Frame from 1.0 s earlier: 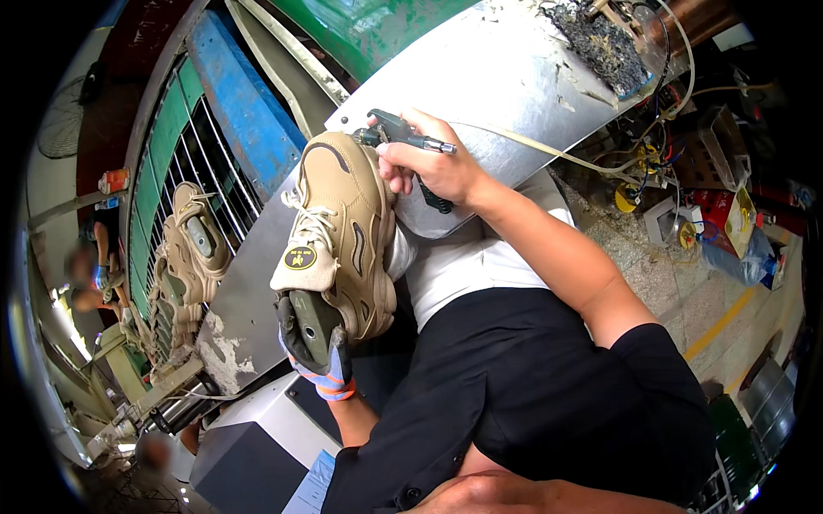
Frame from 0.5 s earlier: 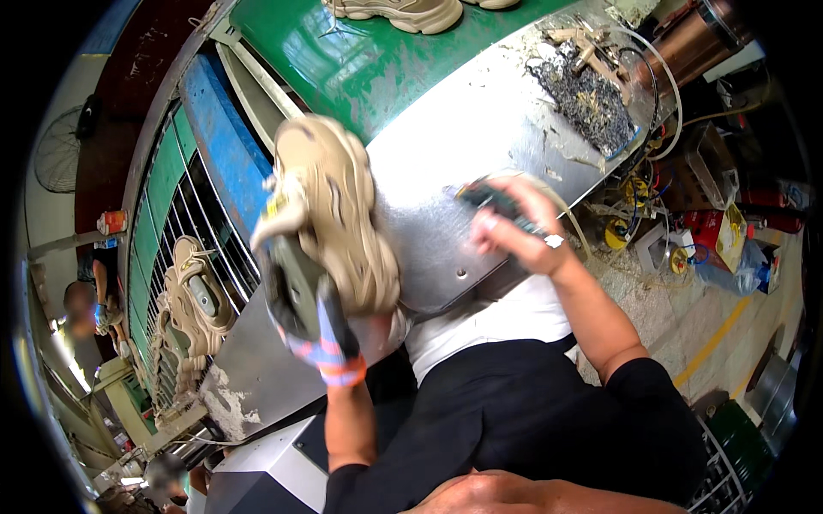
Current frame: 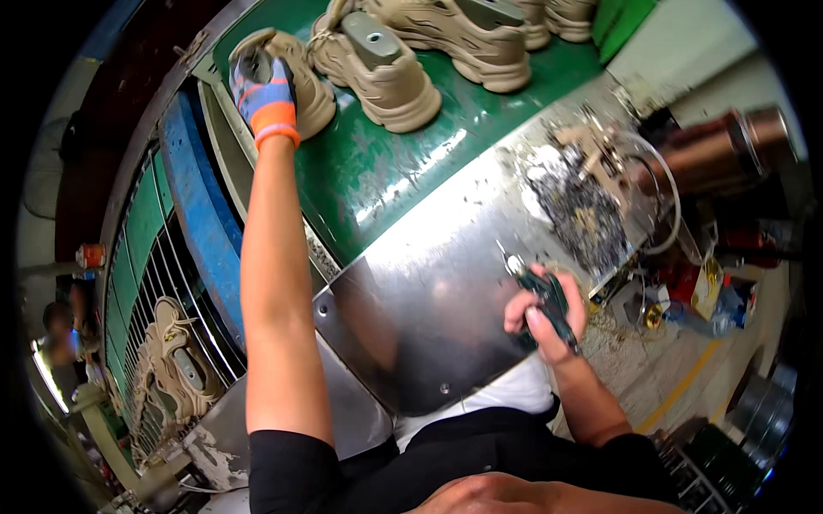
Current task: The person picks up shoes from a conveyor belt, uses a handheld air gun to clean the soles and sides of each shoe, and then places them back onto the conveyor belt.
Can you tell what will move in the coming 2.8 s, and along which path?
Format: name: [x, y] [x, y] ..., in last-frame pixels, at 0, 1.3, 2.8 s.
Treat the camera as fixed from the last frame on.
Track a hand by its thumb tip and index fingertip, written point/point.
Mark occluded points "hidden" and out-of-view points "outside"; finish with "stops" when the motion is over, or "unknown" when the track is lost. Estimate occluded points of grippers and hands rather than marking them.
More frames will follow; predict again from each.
beige sneaker: [291, 80] [288, 39] [288, 39]
beige sneaker: [183, 356] [225, 386] outside
dark green air gun: [544, 296] [546, 286] [346, 513]
left hand: [282, 54]/[256, 50] [258, 396]/[249, 385] [265, 473]/[179, 427]
right hand: [533, 311]/[535, 266] [554, 260]/[557, 222] [348, 510]/[298, 507]

